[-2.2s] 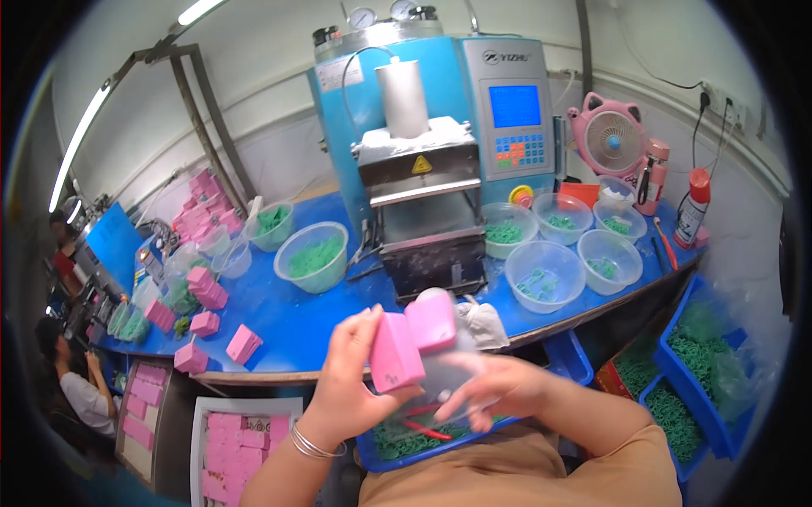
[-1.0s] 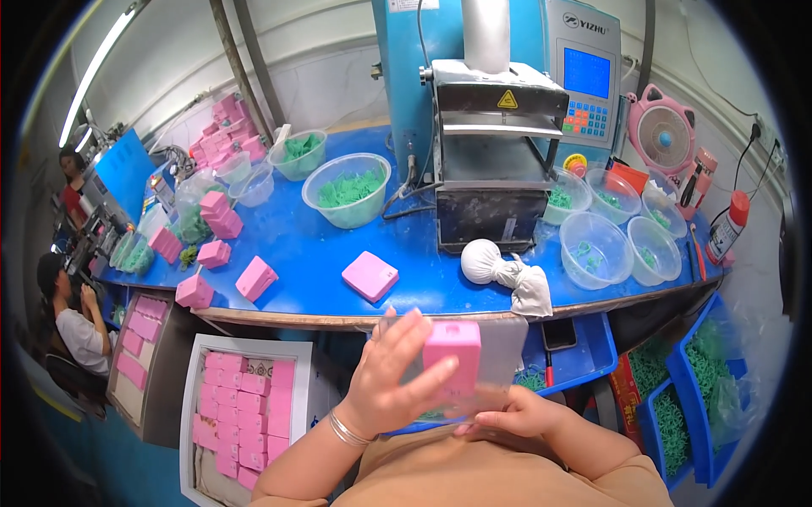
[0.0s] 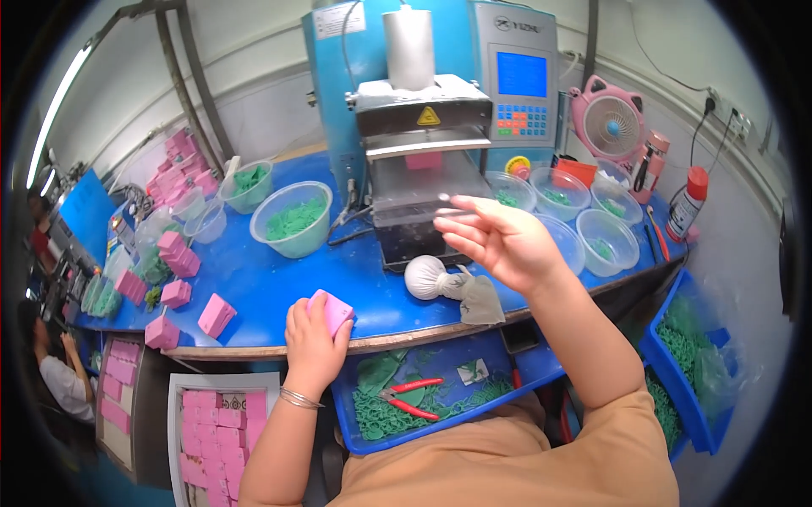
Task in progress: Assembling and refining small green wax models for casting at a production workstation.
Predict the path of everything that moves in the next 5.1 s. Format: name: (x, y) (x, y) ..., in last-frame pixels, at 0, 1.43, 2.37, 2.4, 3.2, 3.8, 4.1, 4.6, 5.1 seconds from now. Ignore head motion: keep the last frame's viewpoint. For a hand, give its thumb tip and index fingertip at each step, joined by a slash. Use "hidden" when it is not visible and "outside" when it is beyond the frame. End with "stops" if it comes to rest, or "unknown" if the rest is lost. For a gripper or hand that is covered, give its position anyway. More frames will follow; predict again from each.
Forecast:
flat pink rubber mold: (331, 312) (328, 315) (231, 477) (235, 485) hidden hidden hidden outside outside
pink rubber mold with hole: (231, 418) (231, 418) (231, 418) (231, 418) (232, 417) (235, 417) (233, 418) (330, 421) (351, 425)
white cloth powder pouch: (449, 285) (449, 285) (449, 285) (449, 285) (449, 285) (458, 278) (455, 282) (473, 288) (473, 288)
left hand: (346, 326)/(320, 295) (337, 329)/(282, 283) (258, 480)/(227, 459) (264, 490)/(234, 467) (245, 424)/(223, 417) (251, 419)/(223, 413) (240, 423)/(215, 414) (345, 417)/(328, 399) (368, 425)/(357, 412)
right hand: (481, 200)/(457, 200) (446, 183)/(432, 215) (501, 166)/(508, 195) (506, 165)/(514, 195) (496, 170)/(496, 202) (472, 302)/(465, 274) (450, 323)/(449, 301) (349, 433)/(345, 410) (359, 423)/(378, 428)

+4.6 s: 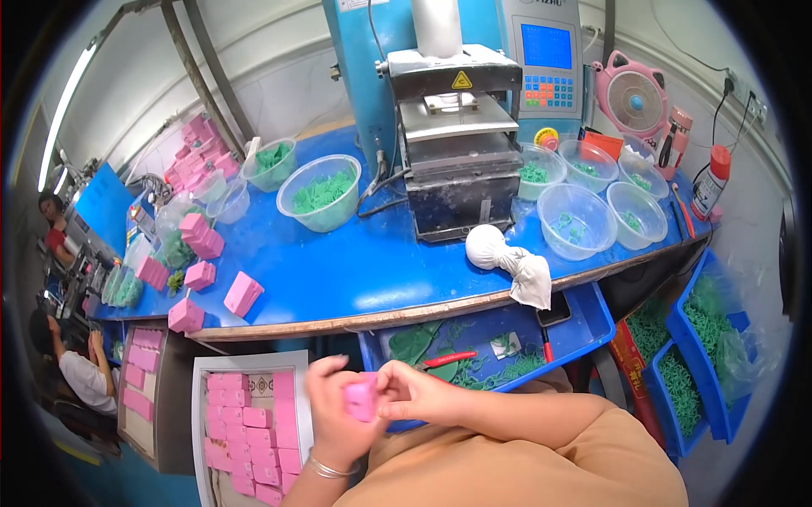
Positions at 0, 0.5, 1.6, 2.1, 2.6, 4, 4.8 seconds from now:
pink rubber mold with hole: (362, 399) (384, 403) (377, 397) (401, 392) (407, 437) (361, 383) (379, 374)
left hand: (376, 396)/(358, 377) (400, 402)/(389, 389) (354, 389)/(368, 372) (434, 411)/(395, 363) (389, 433)/(435, 403) (330, 362)/(393, 371) (390, 369)/(397, 358)
right hand: (380, 412)/(375, 388) (391, 401)/(408, 406) (469, 281)/(457, 308) (406, 378)/(415, 379) (418, 438)/(423, 419) (401, 382)/(393, 384) (398, 378)/(400, 374)

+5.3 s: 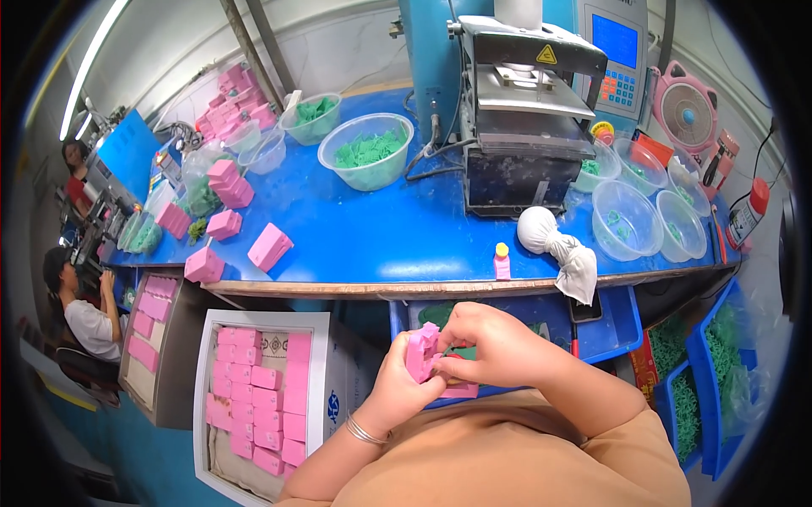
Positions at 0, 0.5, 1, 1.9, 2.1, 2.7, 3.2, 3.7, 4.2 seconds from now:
pink rubber mold with hole: (422, 354) (429, 350) (427, 348) (419, 354) (425, 357) (441, 361) (407, 325) (404, 245) (410, 244)
green wax ring model: hidden hidden hidden (430, 365) (435, 368) (446, 374) (476, 333) (479, 332) (454, 346)
left hand: (449, 374)/(431, 332) (449, 364)/(426, 347) (453, 365)/(424, 345) (410, 337)/(431, 331) (417, 344)/(439, 338) (432, 350)/(453, 346) (421, 324)/(406, 300) (402, 257)/(379, 230) (457, 351)/(472, 336)
right hand: (442, 370)/(444, 352) (439, 374)/(449, 360) (424, 376)/(448, 365) (439, 370)/(433, 349) (440, 370)/(438, 361) (459, 373)/(460, 367) (485, 325)/(482, 320) (489, 324)/(478, 317) (475, 340)/(486, 332)

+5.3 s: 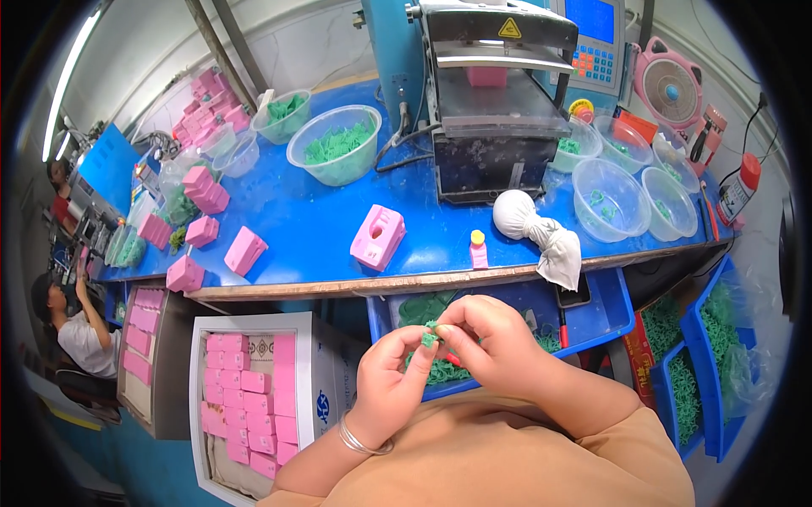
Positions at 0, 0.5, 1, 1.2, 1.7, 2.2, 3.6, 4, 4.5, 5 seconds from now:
green wax ring model: (430, 336) (416, 332) (426, 339) (429, 338) (429, 337) (431, 340) (429, 361) (428, 380) stops
left hand: (432, 344)/(435, 338) (418, 347)/(426, 344) (426, 358)/(436, 346) (428, 359)/(437, 350) (428, 357)/(435, 353) (432, 360)/(437, 353) (430, 375)/(435, 357) (426, 379)/(420, 370) stops
right hand: (444, 332)/(446, 332) (481, 295)/(488, 289) (448, 361)/(440, 342) (450, 366)/(446, 347) (448, 360)/(444, 344) (443, 357)/(447, 346) (447, 367)/(444, 356) (449, 379)/(441, 369) (444, 382)/(442, 369) (447, 375)/(444, 363)

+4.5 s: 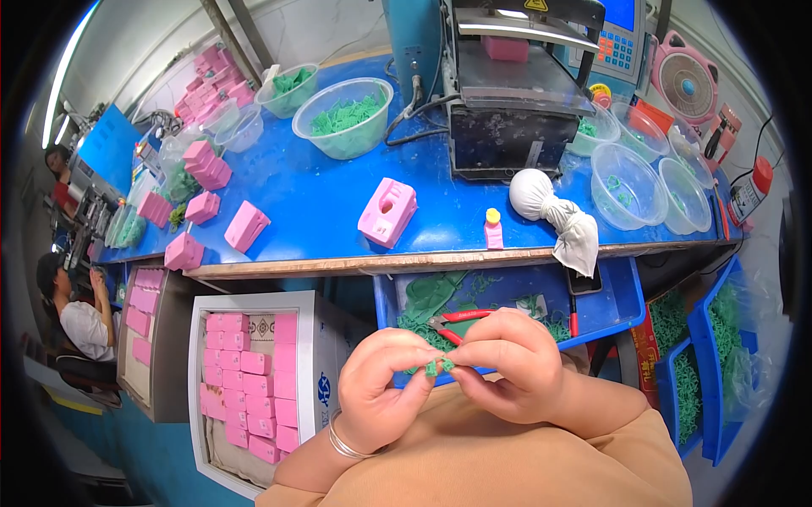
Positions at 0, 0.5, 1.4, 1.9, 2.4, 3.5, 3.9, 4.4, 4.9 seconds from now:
green wax ring model: (439, 368) (445, 368) (455, 374) (455, 374) (441, 382) (443, 380) (441, 381) (452, 359) (443, 352)
left hand: (437, 364)/(430, 356) (438, 366)/(432, 360) (441, 383)/(447, 371) (443, 385)/(447, 371) (441, 381)/(435, 367) (454, 393)/(444, 370) (454, 395)/(442, 366) (463, 401)/(453, 366) (452, 378)/(459, 368)
right hand: (455, 369)/(456, 355) (459, 361)/(457, 349) (453, 359)/(445, 349) (453, 362)/(443, 350) (456, 378)/(459, 368) (455, 383)/(458, 370) (454, 382)/(458, 369) (469, 359)/(468, 352) (461, 347)/(459, 350)

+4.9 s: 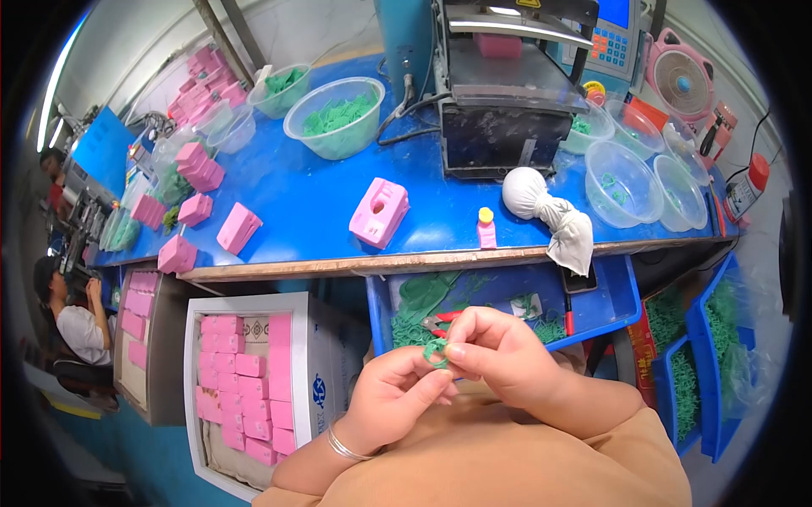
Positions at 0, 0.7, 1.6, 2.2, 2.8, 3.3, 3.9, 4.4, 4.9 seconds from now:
green wax ring model: (436, 352) (415, 339) (419, 348) (428, 356) (432, 363) (433, 368) (434, 367) (426, 357) (429, 360)
white cloth powder pouch: (548, 208) (534, 211) (490, 225) stops
wooden-handled scalpel: hidden (549, 193) (566, 244) (545, 385) (528, 395) (524, 399) (508, 416) (521, 404) (515, 407)
left hand: (446, 379)/(453, 368) (426, 354)/(429, 354) (433, 363)/(430, 359) (435, 378)/(439, 375) (442, 381)/(447, 374) (444, 378)/(445, 368) (444, 376)/(444, 369) (438, 374)/(442, 359) (439, 376)/(444, 360)
right hand: (454, 348)/(452, 350) (530, 240)/(533, 212) (572, 235)/(554, 227) (487, 393)/(485, 380) (479, 393)/(476, 383) (478, 398)/(472, 386) (477, 401)/(463, 394) (487, 397)/(474, 387) (477, 395)/(470, 383)

